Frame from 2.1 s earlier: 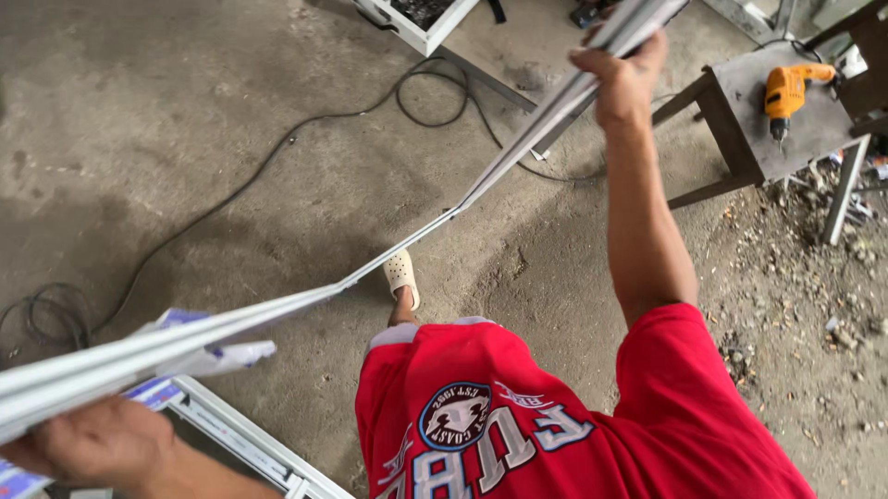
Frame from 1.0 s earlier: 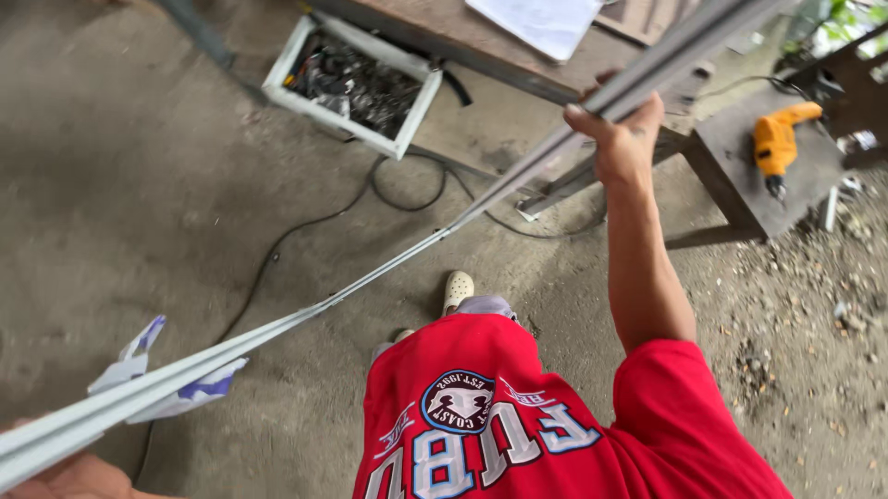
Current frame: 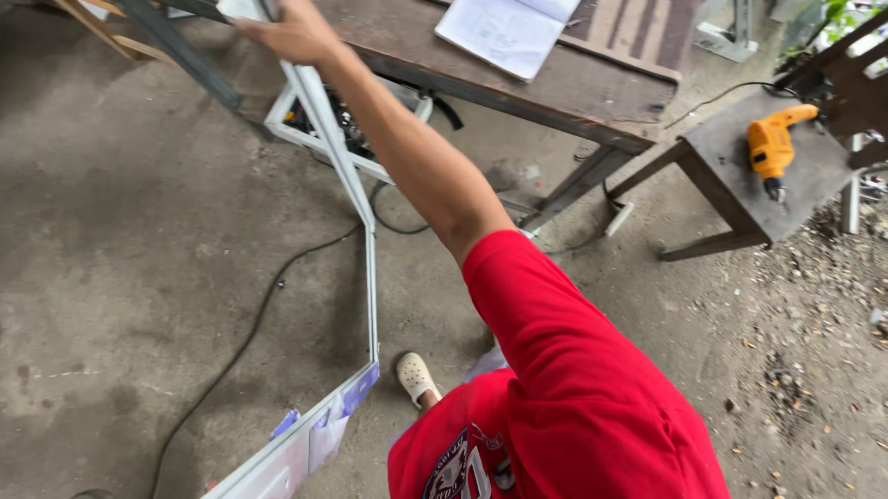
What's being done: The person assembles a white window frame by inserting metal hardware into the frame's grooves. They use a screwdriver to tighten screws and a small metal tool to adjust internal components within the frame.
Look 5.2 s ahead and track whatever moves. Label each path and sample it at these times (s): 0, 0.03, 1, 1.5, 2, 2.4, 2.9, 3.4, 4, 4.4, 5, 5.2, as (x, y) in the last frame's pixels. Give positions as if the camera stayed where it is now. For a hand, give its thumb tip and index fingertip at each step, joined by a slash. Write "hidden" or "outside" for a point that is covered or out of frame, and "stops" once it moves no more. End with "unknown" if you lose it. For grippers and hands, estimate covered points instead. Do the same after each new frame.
white aluminum window frame: (284, 457) (307, 448) (765, 115) (741, 38) (749, 29) outside outside stops
yellow and red screwdriver: hidden hidden hidden hidden hidden hidden outside outside outside outside (747, 193) (720, 189)
left hand: (273, 451)/(230, 440) (287, 446)/(242, 435) (639, 198)/(589, 157) unknown
right hand: (230, 28)/outside (229, 30)/outside (756, 60)/outside outside outside outside outside outside outside outside (772, 167)/(774, 151) (793, 82)/(807, 29)

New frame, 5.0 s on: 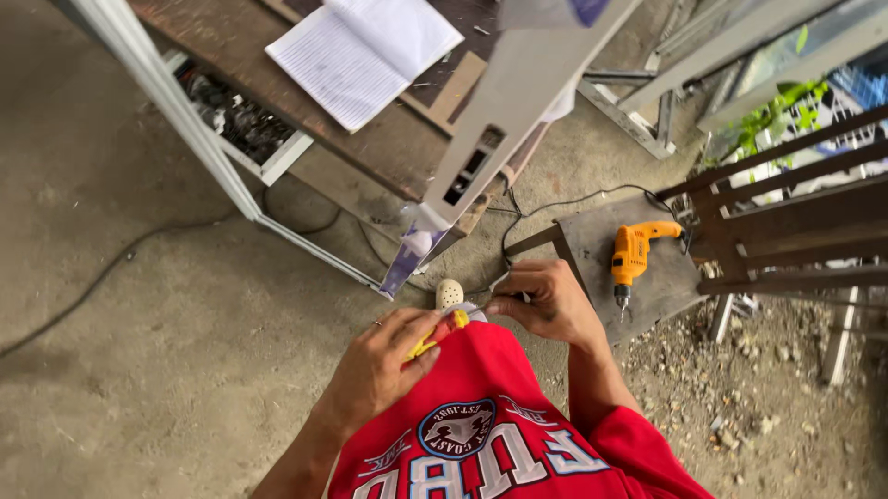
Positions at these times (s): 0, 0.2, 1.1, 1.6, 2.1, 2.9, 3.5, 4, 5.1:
yellow and red screwdriver: (441, 330) (385, 324) (425, 224) (414, 244) (411, 235) (408, 229) (412, 237) stops
left hand: (439, 353)/(436, 309) (398, 343)/(381, 307) (417, 256)/(418, 231) (407, 285)/(382, 255) (393, 282)/(358, 263) (396, 279)/(353, 257) (402, 269)/(370, 250) (396, 278)/(369, 253) (407, 270)/(382, 250)
right hand: (493, 304)/(503, 287) (506, 228)/(540, 177) (467, 167)/(482, 144) (466, 169)/(485, 146) (485, 169)/(499, 135) (522, 164)/(525, 159) (525, 159)/(526, 160) (526, 157)/(531, 156) (497, 162)/(539, 139)

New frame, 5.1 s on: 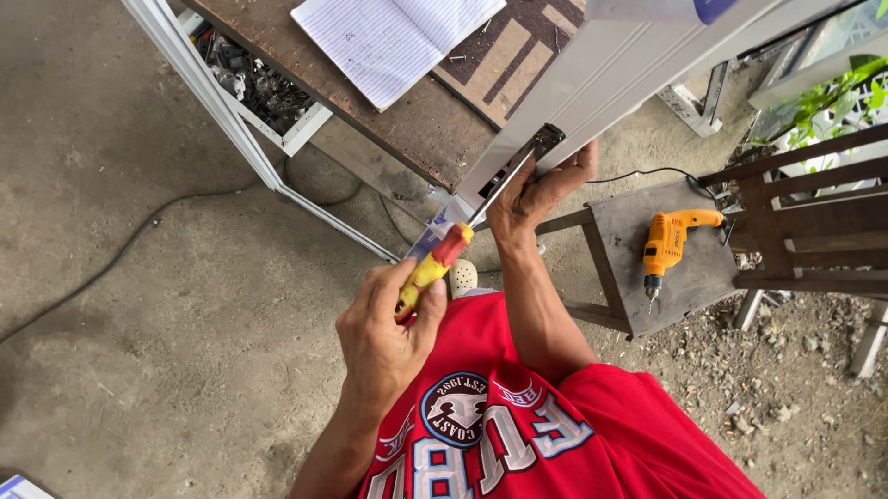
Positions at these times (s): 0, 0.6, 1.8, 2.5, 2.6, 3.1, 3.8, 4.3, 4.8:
yellow and red screwdriver: (444, 254) (450, 255) (457, 255) (466, 261) (464, 261) (457, 261) (446, 113) (444, 120) (444, 120)
left hand: (439, 284)/(413, 262) (432, 281)/(423, 254) (431, 279)/(423, 257) (472, 287)/(441, 265) (464, 281)/(446, 262) (436, 275)/(450, 256) (438, 133)/(433, 115) (527, 157)/(532, 140) (535, 147)/(522, 144)
right hand: (538, 155)/(588, 132) (535, 149)/(584, 133) (533, 150)/(580, 132) (531, 154)/(580, 133) (531, 153)/(580, 133) (531, 150)/(579, 133) (531, 148)/(574, 132) (512, 144)/(557, 129) (505, 145)/(569, 133)

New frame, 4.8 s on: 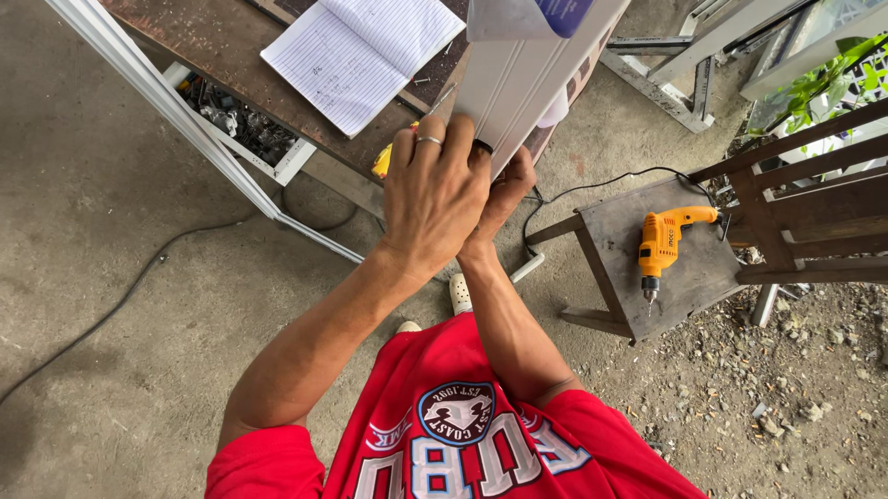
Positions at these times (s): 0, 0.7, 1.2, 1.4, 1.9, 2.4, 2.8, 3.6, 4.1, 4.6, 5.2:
white aluminum window frame: (493, 125) (489, 121) (489, 120) (488, 120) (490, 126) (490, 126) (484, 132) (526, 113) (535, 98) (515, 113) (457, 155)
left hand: (476, 162)/(464, 160) (474, 163)/(464, 160) (477, 165)/(470, 151) (478, 170)/(469, 157) (408, 180)/(399, 172) (413, 157)/(412, 160) (456, 189)/(426, 135) (477, 171)/(456, 126) (474, 170)/(465, 121) (476, 186)/(462, 129) (497, 192)/(464, 156)
right hand: (456, 161)/(516, 144) (492, 179)/(512, 162) (514, 165)/(509, 164) (511, 164)/(508, 166) (525, 165)/(517, 161) (495, 173)/(495, 160) (514, 145)/(505, 135) (498, 147)/(488, 134) (503, 141)/(494, 128) (514, 147)/(494, 127) (501, 154)/(487, 136)

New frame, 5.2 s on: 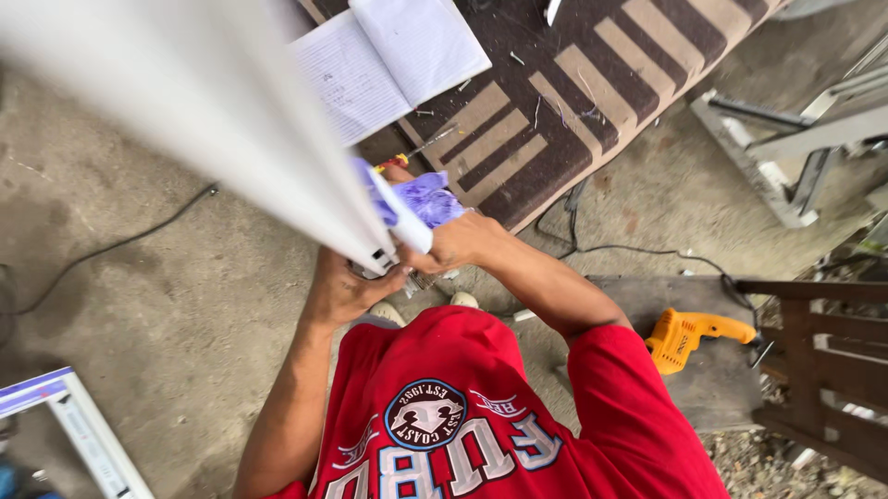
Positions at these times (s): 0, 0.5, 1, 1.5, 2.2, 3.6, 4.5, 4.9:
white aluminum window frame: (354, 229) (334, 247) (337, 249) (335, 246) (427, 202) (455, 236) (470, 217) (486, 202)
left hand: (405, 271)/(381, 225) (392, 279)/(392, 260) (371, 278)/(397, 272) (392, 277)/(406, 259) (370, 259)/(361, 211) (366, 251)/(355, 195) (365, 270)/(349, 216) (386, 264)/(377, 220)
right hand: (400, 241)/(386, 221) (402, 238)/(372, 203) (400, 222)/(374, 195) (406, 249)/(390, 235) (406, 242)/(394, 232) (435, 247)/(421, 212) (424, 265)/(419, 215) (411, 296)/(411, 241)

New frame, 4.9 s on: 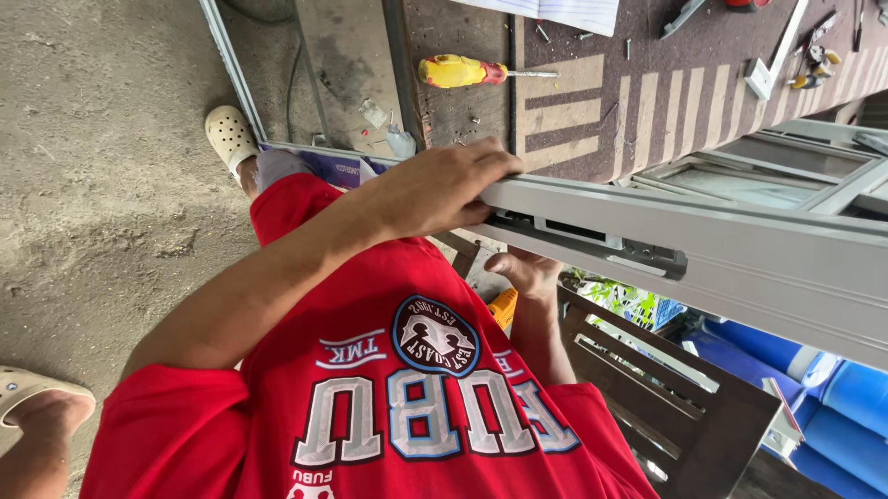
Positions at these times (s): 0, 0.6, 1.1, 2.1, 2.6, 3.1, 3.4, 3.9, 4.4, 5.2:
white aluminum window frame: (701, 256) (703, 252) (692, 261) (625, 297) (638, 288) (638, 284) (637, 277) (645, 271) (661, 272) (631, 272)
left hand: (490, 218)/(519, 168) (496, 216)/(519, 157) (503, 221)/(517, 175) (503, 203)/(519, 176) (504, 210)/(544, 170) (501, 230)/(551, 177) (512, 212)/(552, 174) (540, 217)/(523, 191) (537, 218)/(524, 186) (680, 212)/(611, 214)
right hand: (499, 267)/(530, 209) (475, 238)/(501, 201) (489, 228)/(508, 206) (505, 217)/(533, 196) (556, 226)/(535, 210) (561, 222)/(540, 213) (581, 230)/(548, 211) (542, 206)/(538, 203) (562, 226)/(550, 220) (545, 250)/(527, 231)

